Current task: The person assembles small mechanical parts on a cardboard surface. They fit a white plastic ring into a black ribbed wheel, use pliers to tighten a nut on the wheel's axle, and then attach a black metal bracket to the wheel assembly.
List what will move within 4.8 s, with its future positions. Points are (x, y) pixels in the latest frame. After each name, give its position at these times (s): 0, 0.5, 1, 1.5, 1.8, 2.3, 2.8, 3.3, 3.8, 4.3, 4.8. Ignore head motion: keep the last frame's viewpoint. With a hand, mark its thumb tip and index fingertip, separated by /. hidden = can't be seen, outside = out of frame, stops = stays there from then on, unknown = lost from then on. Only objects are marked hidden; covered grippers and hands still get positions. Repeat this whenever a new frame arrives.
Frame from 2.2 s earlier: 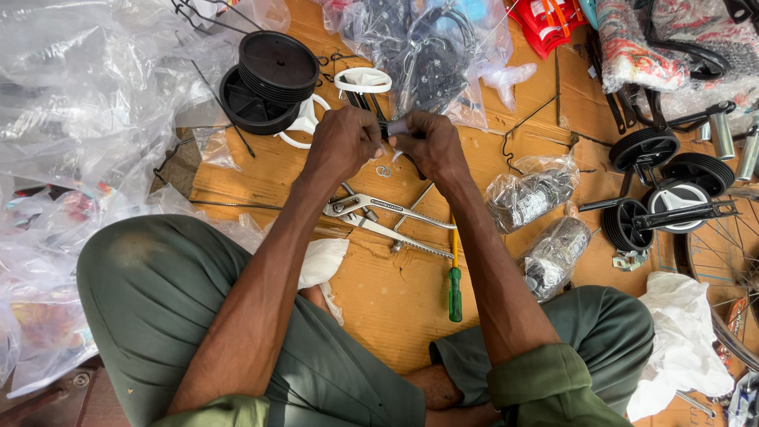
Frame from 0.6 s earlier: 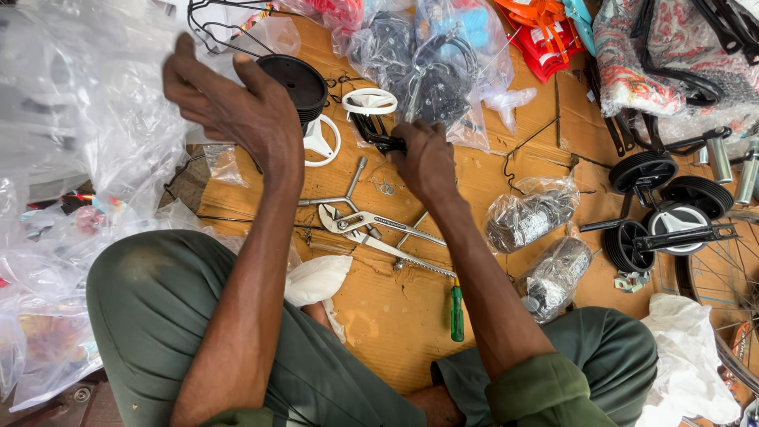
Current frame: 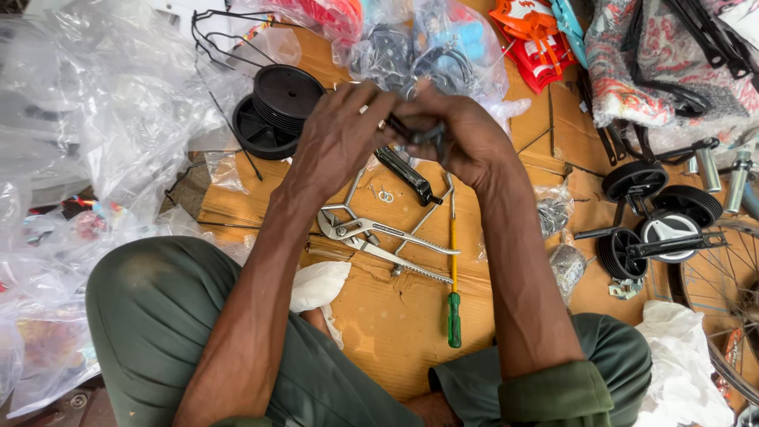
black ribbed wheel: (288, 96) (357, 106) (449, 120) (424, 102) (426, 101) (395, 91) (369, 55) (353, 56) (384, 98) (383, 96) (368, 52)
black metal bracket with axle: (403, 128) (278, 33) (345, 57) (387, 108) (376, 110) (357, 112) (339, 114) (315, 141) (291, 170) hidden hidden
small metal washer: (389, 197) (389, 197) (389, 197) (389, 197) (389, 197) (389, 197) (389, 197) (396, 158) (406, 106) (392, 85) (375, 59)
left hand: (392, 136)/(393, 98) (299, 59)/(280, 10) (346, 77)/(351, 62) (384, 117)/(392, 93) (379, 122)/(383, 100) (375, 131)/(379, 136) (360, 97)/(369, 96) (351, 69)/(360, 88) (387, 106)/(372, 123) (389, 107)/(363, 131) (374, 96)/(359, 69)
right hand: (423, 80)/(397, 113) (319, 136)/(313, 98) (509, 137)/(436, 96) (476, 89)/(436, 76) (471, 83)/(439, 73) (385, 107)/(414, 51) (403, 159)/(406, 163) (391, 195)/(390, 192) (407, 110)/(410, 104) (399, 109)/(400, 95) (382, 179)/(386, 183)

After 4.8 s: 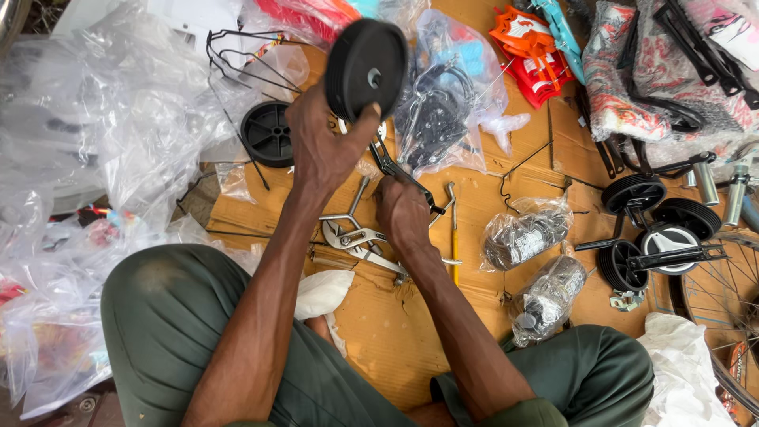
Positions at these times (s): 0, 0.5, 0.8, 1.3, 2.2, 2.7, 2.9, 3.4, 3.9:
black ribbed wheel: (366, 71) (385, 96) (394, 100) (395, 99) (393, 93) (397, 102) (394, 101) (393, 106) (386, 111)
small metal washer: (374, 78) (391, 104) (399, 112) (399, 109) (395, 104) (399, 112) (397, 111) (395, 115) (388, 119)
left hand: (372, 112)/(358, 87) (387, 132)/(361, 93) (402, 133)/(369, 82) (404, 133)/(380, 97) (398, 125)/(383, 93) (403, 131)/(388, 109) (400, 130)/(390, 111) (401, 133)/(386, 110) (389, 135)/(377, 120)
right hand: (380, 191)/(384, 194) (432, 122)/(433, 113) (424, 97)/(426, 92) (427, 99)/(428, 92) (420, 100)/(425, 94) (417, 105)/(422, 98) (418, 105)/(420, 100) (416, 104)/(419, 102) (405, 116)/(410, 105)

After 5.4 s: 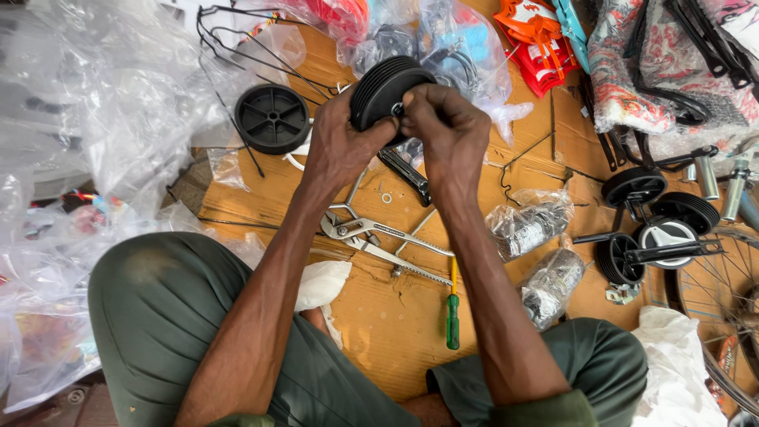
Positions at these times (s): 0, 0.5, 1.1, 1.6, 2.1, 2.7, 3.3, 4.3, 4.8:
black ribbed wheel: (393, 98) (382, 86) (375, 87) (357, 79) (358, 98) (358, 86) (367, 93) (361, 69) (379, 97)
black metal bracket with axle: hidden hidden hidden hidden (338, 184) (339, 156) hidden hidden hidden
silver slip-joint pliers: (369, 234) (369, 234) (369, 234) (369, 234) (369, 234) (369, 234) (369, 234) (373, 248) (440, 173)
small metal washer: (397, 108) (388, 94) (383, 96) (372, 97) (363, 98) (367, 99) (372, 100) (365, 77) (379, 105)
small metal cotter pin: (401, 106) (392, 89) (386, 89) (374, 90) (363, 91) (364, 82) (373, 99) (365, 69) (381, 100)
left hand: (394, 125)/(386, 106) (380, 107)/(379, 88) (379, 104)/(372, 84) (359, 89)/(359, 61) (351, 91)/(350, 80) (356, 92)/(347, 65) (362, 101)/(361, 65) (370, 96)/(349, 39) (381, 122)/(365, 66)
right hand: (416, 98)/(412, 96) (406, 93)/(402, 81) (398, 89)/(400, 86) (388, 89)/(376, 74) (374, 94)/(374, 84) (375, 86)/(373, 73) (393, 104)/(379, 87) (402, 268)/(400, 249) (447, 188)/(416, 173)

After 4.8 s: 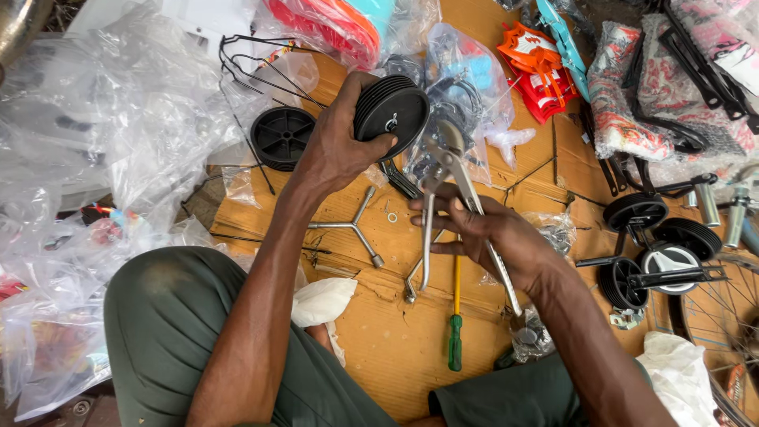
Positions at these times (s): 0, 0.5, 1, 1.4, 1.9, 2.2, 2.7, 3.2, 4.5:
black ribbed wheel: (391, 117) (407, 127) (405, 126) (377, 106) (373, 103) (374, 104) (376, 103) (381, 106) (380, 116)
silver slip-joint pliers: (451, 190) (436, 188) (432, 186) (439, 188) (397, 186) (395, 188) (396, 186) (397, 185) (411, 185)
left hand: (393, 141)/(379, 88) (402, 153)/(397, 105) (406, 154)/(395, 106) (394, 115)/(373, 81) (374, 101)/(370, 77) (376, 105)/(370, 78) (379, 105)/(375, 75) (382, 106)/(380, 79) (351, 86)/(362, 78)
right hand: (456, 205)/(425, 189) (450, 198)/(420, 199) (436, 199)/(419, 209) (437, 187)/(406, 198) (410, 201)/(387, 192) (416, 192)/(388, 185) (406, 188)/(379, 186) (394, 190)/(367, 199) (409, 203)/(393, 195)

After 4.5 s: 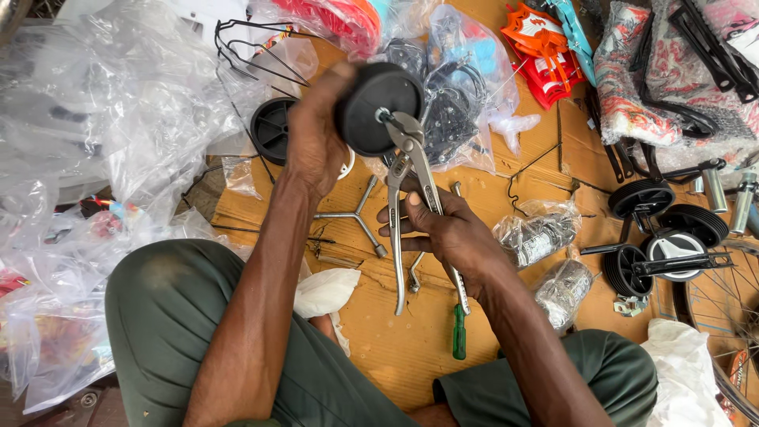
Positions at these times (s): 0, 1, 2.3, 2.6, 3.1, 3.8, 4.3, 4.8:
black ribbed wheel: (379, 109) (373, 132) (375, 126) (365, 136) (365, 133) (364, 130) (366, 138) (368, 150)
black metal bracket with axle: hidden hidden (347, 48) (332, 54) (349, 72) (340, 65) (340, 57) (354, 60)
silver slip-joint pliers: (412, 179) (426, 191) (420, 190) (394, 208) (389, 199) (384, 200) (395, 201) (394, 204)
small metal washer: (383, 115) (380, 135) (383, 133) (372, 143) (372, 142) (370, 139) (372, 144) hidden
small metal cotter pin: (383, 114) (381, 132) (382, 133) (372, 142) (371, 141) (370, 138) (371, 144) hidden
left hand: (350, 79)/(361, 71) (359, 111)/(367, 101) (353, 90)/(366, 70) (343, 78)/(366, 76) (348, 80)/(368, 69) (343, 79)/(362, 66) (353, 82)/(368, 91) (365, 93)/(378, 108)
right hand: (410, 197)/(394, 190) (422, 213)/(417, 230) (411, 204)/(384, 225) (409, 220)/(381, 218) (418, 195)/(373, 204) (394, 212)/(377, 217) (410, 216)/(391, 212) (408, 222)/(399, 218)

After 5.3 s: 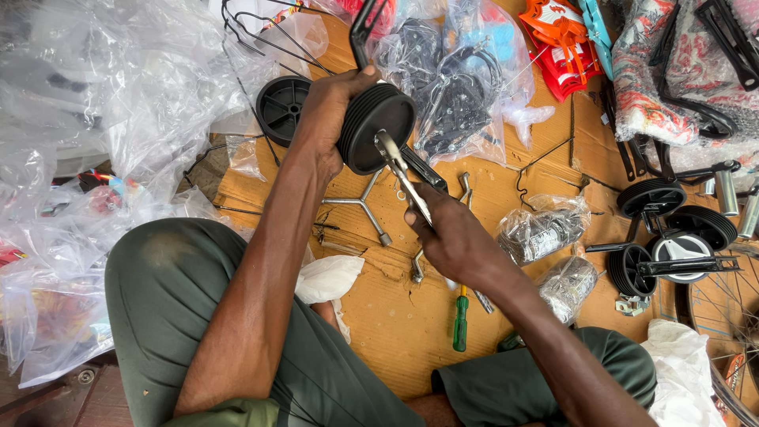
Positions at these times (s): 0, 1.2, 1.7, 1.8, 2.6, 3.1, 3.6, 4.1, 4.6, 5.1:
black ribbed wheel: (376, 128) (346, 83) (371, 90) (377, 89) (385, 100) (369, 83) (387, 98) (387, 97) (403, 100) (403, 100)
black metal bracket with axle: (359, 33) outside outside outside (310, 13) (295, 3) outside (340, 3) (328, 27) (335, 29)
white plastic spoked ring: hidden (346, 146) (406, 99) (393, 97) (393, 105) (372, 88) (389, 110) (389, 107) (401, 111) (402, 112)
silver slip-joint pliers: (409, 190) (363, 200) stops
left hand: (370, 71)/(383, 83) (290, 19)/(326, 24) (326, 36)/(347, 35) (329, 40)/(349, 35) (344, 54)/(359, 45) (377, 71)/(364, 37) (394, 96)/(381, 44) (393, 94)/(379, 48) (429, 120)/(398, 32) (426, 105)/(412, 67)
right hand: (408, 217)/(414, 192) (335, 172)/(356, 120) (362, 127)/(436, 65) (350, 123)/(425, 62) (376, 106)/(403, 96) (417, 95)/(429, 77) (417, 96)/(414, 64) (419, 95)/(420, 66) (418, 99)/(429, 55) (416, 101)/(434, 62)

